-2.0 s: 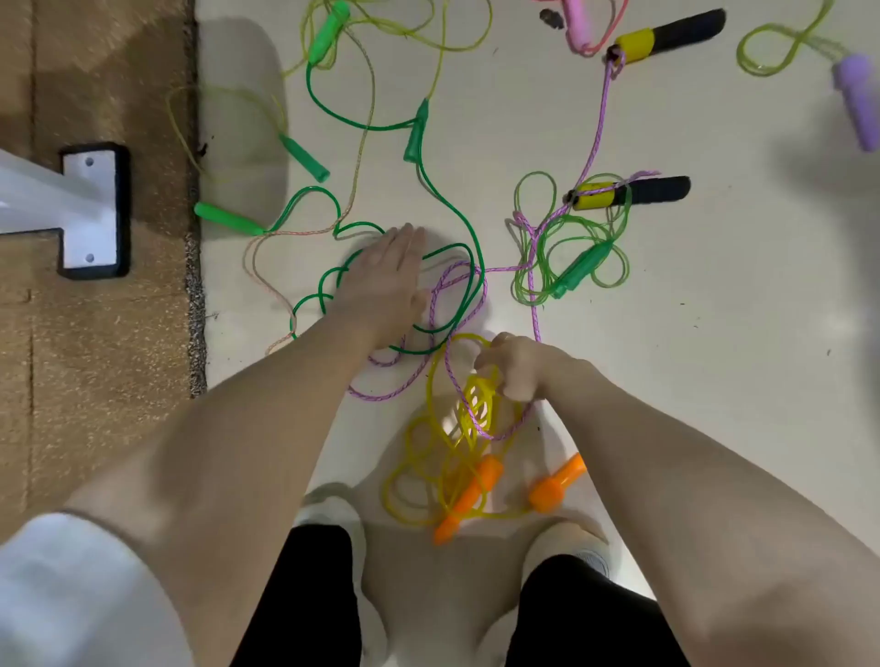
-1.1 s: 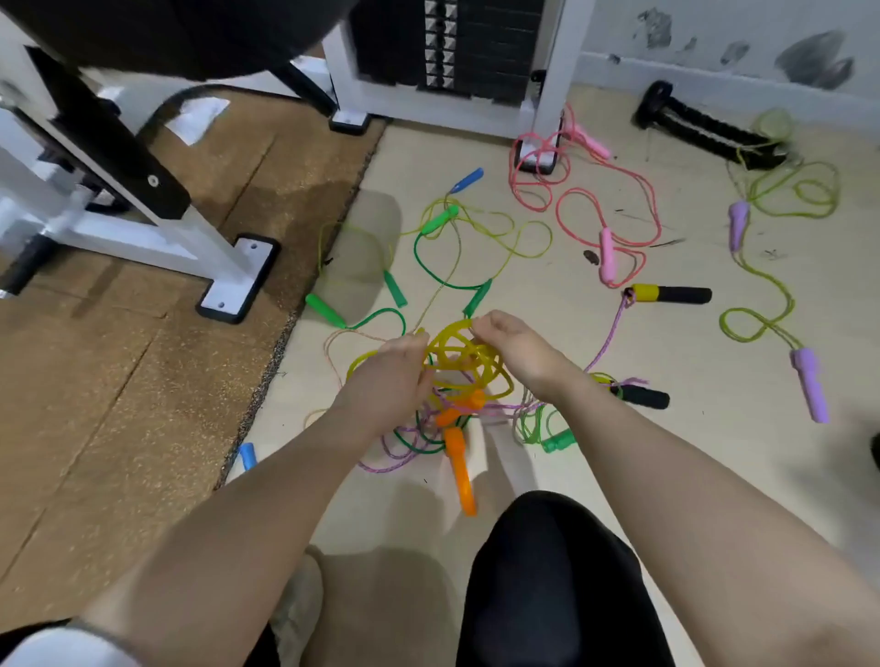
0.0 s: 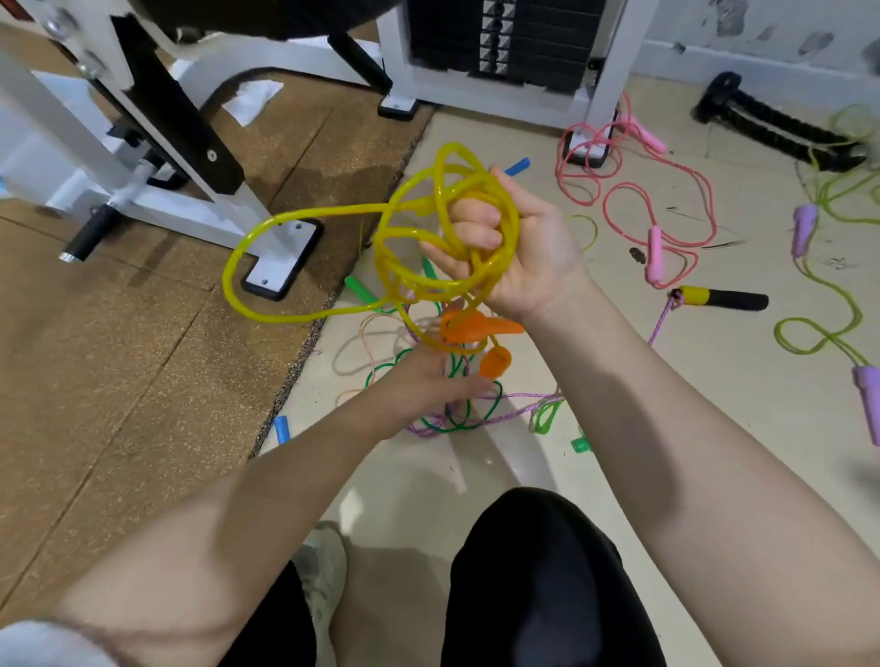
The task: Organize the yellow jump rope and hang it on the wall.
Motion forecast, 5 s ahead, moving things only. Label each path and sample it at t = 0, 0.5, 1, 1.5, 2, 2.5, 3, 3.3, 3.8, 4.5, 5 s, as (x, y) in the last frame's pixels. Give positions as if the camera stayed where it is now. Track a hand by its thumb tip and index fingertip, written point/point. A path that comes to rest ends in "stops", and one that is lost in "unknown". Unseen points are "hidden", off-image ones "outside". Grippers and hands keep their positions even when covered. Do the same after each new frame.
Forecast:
yellow jump rope with orange handles: (433, 254) (437, 315) (397, 366) (348, 361) (330, 366) (322, 363) (314, 357) (282, 337) (278, 378) (312, 391) (254, 394)
left hand: (495, 388)/(496, 355) (409, 334)/(422, 330) (293, 335)/(229, 291) (352, 348)/(348, 315) (312, 319)/(314, 329) (288, 331)/(303, 338) (283, 320)/(310, 301) (288, 340)/(276, 296) (302, 351)/(245, 259) (294, 369)/(306, 330) (241, 358)/(255, 356)
right hand: (472, 171)/(467, 201) (485, 275)/(464, 274) (406, 331)/(401, 342) (354, 304)/(338, 300) (348, 320)/(333, 329) (332, 337)/(330, 330) (332, 331)/(330, 301) (288, 323)/(260, 297) (296, 346)/(285, 326) (280, 322)/(281, 323) (306, 336)/(279, 359)

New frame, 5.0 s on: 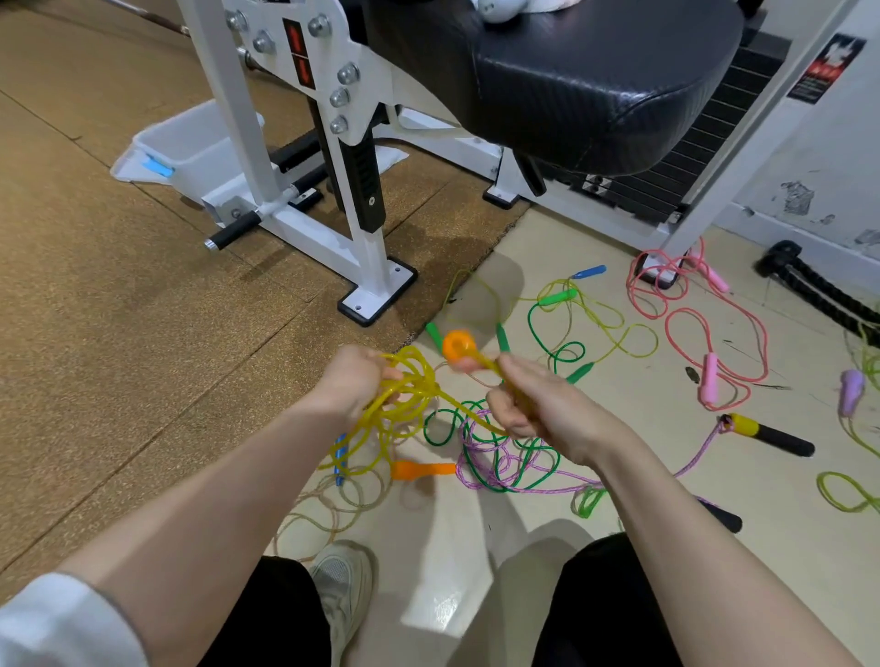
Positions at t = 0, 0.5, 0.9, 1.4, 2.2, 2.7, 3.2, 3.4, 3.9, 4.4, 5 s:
yellow jump rope with orange handles: (406, 399) (447, 375) (445, 383) (435, 394) (456, 431) (423, 397) (446, 443) (450, 438) (446, 414) (446, 418) (392, 398)
left hand: (385, 367)/(400, 368) (408, 312)/(426, 318) (434, 325)/(458, 321) (388, 294)/(413, 311) (388, 389)/(387, 382) (416, 341)/(440, 359) (416, 357)/(423, 358) (411, 361)/(419, 360) (447, 389)/(452, 381) (435, 365)/(435, 380) (363, 341)/(356, 323)
right hand: (485, 363)/(450, 375) (506, 426)/(494, 432) (532, 341)/(520, 301) (477, 335)/(478, 339) (567, 310)/(592, 327) (460, 403)/(472, 369) (436, 388)/(479, 387) (459, 398)/(494, 404) (445, 390)/(488, 391) (473, 391)/(482, 391) (521, 325)/(506, 323)

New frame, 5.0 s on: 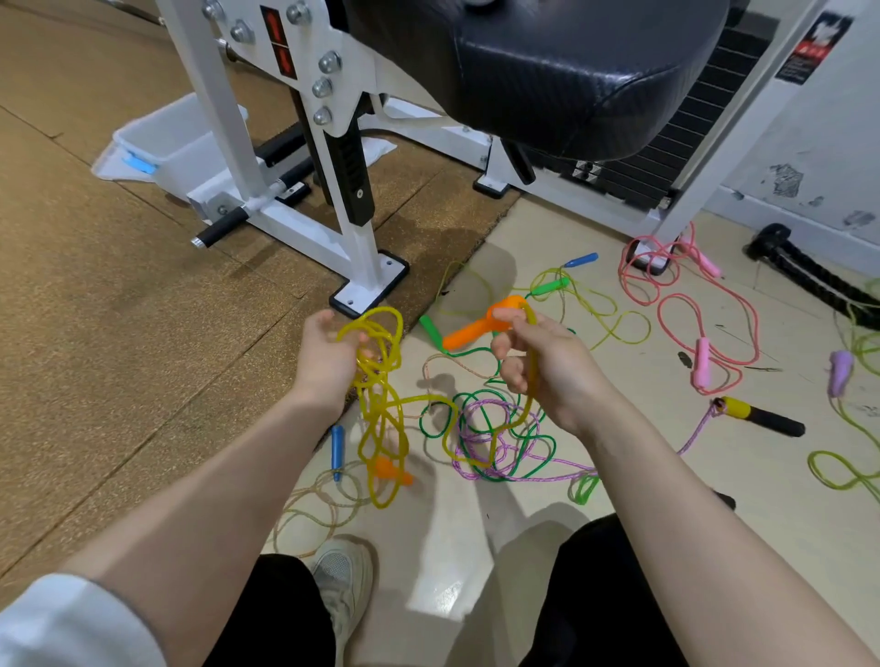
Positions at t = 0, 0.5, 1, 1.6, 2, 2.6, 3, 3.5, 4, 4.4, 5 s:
yellow jump rope with orange handles: (385, 392) (402, 354) (448, 381) (472, 380) (447, 360) (463, 376) (406, 426) (443, 392) (460, 365) (435, 374) (398, 397)
left hand: (354, 336)/(347, 318) (367, 320)/(371, 286) (376, 312)/(371, 326) (393, 315)/(398, 334) (370, 313)/(362, 341) (363, 311)/(354, 338) (389, 283)/(403, 300) (442, 323)/(436, 351) (362, 314)/(350, 315) (274, 306)/(296, 307) (410, 305)/(400, 348)
right hand: (512, 315)/(497, 313) (419, 402)/(437, 408) (481, 335)/(467, 372) (489, 336)/(501, 352) (559, 322)/(550, 329) (591, 363)/(577, 356) (388, 400)/(407, 393) (477, 326)/(475, 338) (567, 330)/(556, 332) (555, 395)/(549, 382) (422, 355)/(453, 354)

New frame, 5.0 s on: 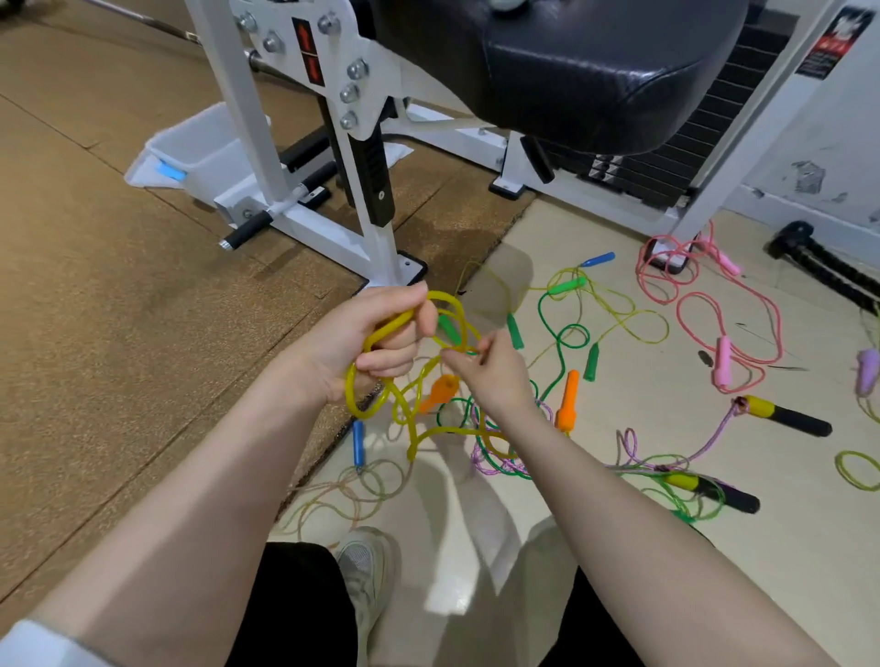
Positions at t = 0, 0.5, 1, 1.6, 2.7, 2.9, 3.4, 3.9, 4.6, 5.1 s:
yellow jump rope with orange handles: (426, 385) (472, 380) (465, 368) (505, 382) (488, 373) (470, 383) (447, 313) (437, 347) (442, 357) (450, 361)
left hand: (443, 293)/(433, 334) (351, 324)/(346, 321) (485, 325)/(495, 339) (274, 290)/(297, 282) (478, 392)/(462, 408) (458, 346)/(460, 369) (437, 303)/(419, 328) (387, 324)/(401, 332) (424, 318)/(403, 341) (445, 313)/(445, 352)
right hand: (446, 348)/(476, 347) (505, 322)/(516, 369) (489, 295)/(486, 326) (623, 365)/(625, 373) (533, 264)/(500, 234) (551, 299)/(530, 317) (422, 387)/(424, 386) (468, 372)/(463, 345) (532, 330)/(536, 329) (470, 370)/(475, 341)

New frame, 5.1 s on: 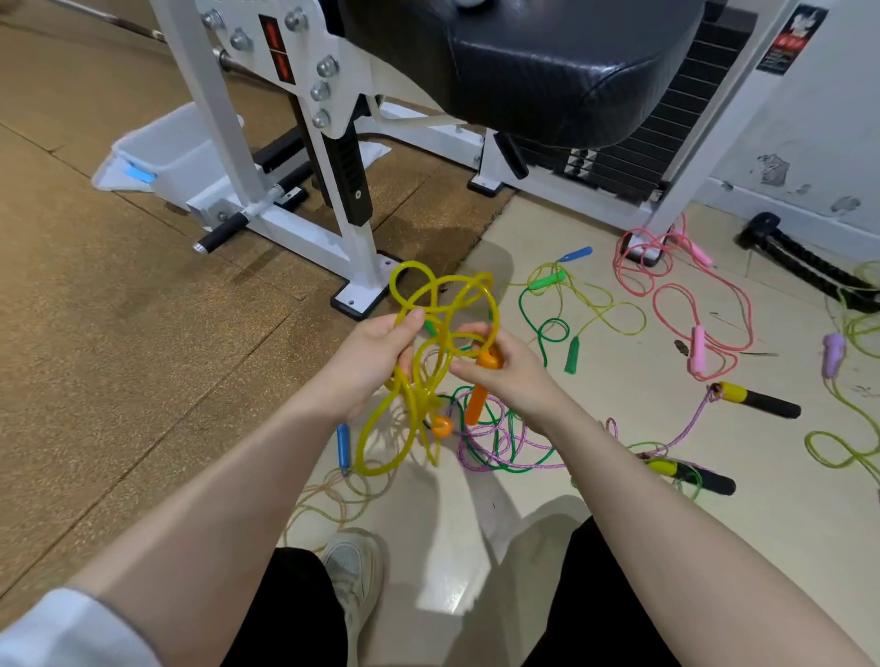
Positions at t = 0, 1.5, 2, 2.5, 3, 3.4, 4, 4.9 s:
yellow jump rope with orange handles: (429, 358) (460, 361) (425, 390) (480, 398) (489, 431) (454, 420) (469, 378) (513, 421)
left hand: (422, 309)/(423, 348) (443, 342)/(455, 352) (326, 378)/(331, 373) (442, 361)/(464, 331) (483, 479)/(484, 447) (456, 415)/(431, 428) (363, 372)/(367, 341) (336, 332)/(351, 308)
right hand: (449, 366)/(453, 336) (457, 322)/(464, 319) (606, 299)/(571, 310) (514, 320)/(507, 326) (512, 289)/(508, 290) (477, 320)/(469, 322) (533, 373)/(521, 343) (506, 396)/(543, 425)

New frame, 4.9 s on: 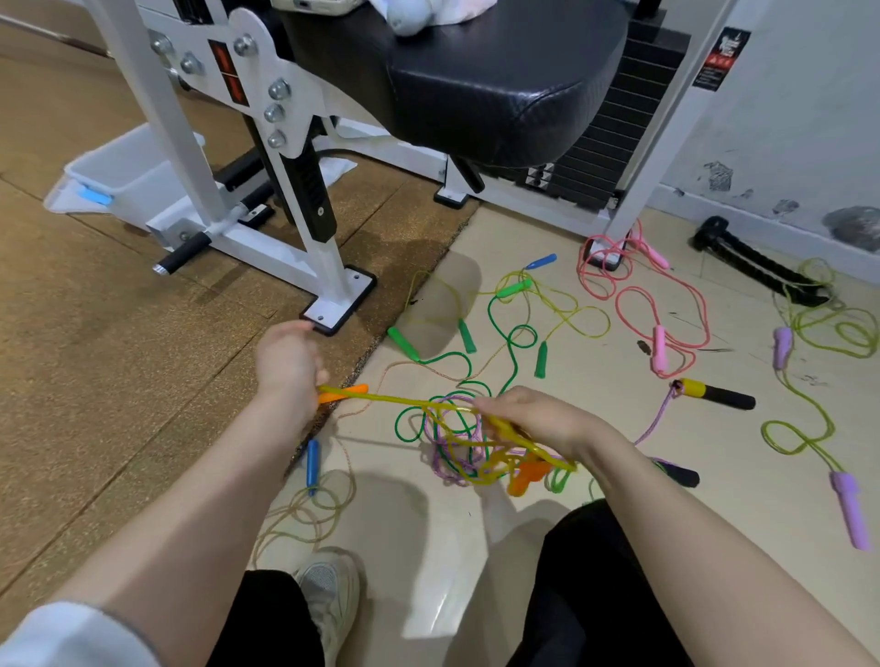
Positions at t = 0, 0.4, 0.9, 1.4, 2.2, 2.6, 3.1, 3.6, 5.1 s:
yellow jump rope with orange handles: (474, 429) (509, 467) (463, 405) (423, 441) (409, 396) (418, 376) (406, 374) (404, 396) (443, 366)
left hand: (296, 350)/(310, 326) (334, 407)/(328, 388) (438, 445)/(447, 405) (435, 430)/(408, 445) (380, 365)/(377, 352) (416, 372)/(426, 366) (377, 352)/(392, 359) (371, 389)/(385, 364) (427, 374)/(422, 383)
right hand: (466, 405)/(502, 432) (486, 393)/(471, 390) (513, 323)/(507, 317) (515, 333)/(511, 357) (443, 418)/(416, 398) (428, 415)/(413, 361) (420, 401)/(413, 421) (448, 445)/(428, 448) (487, 326)/(468, 323)

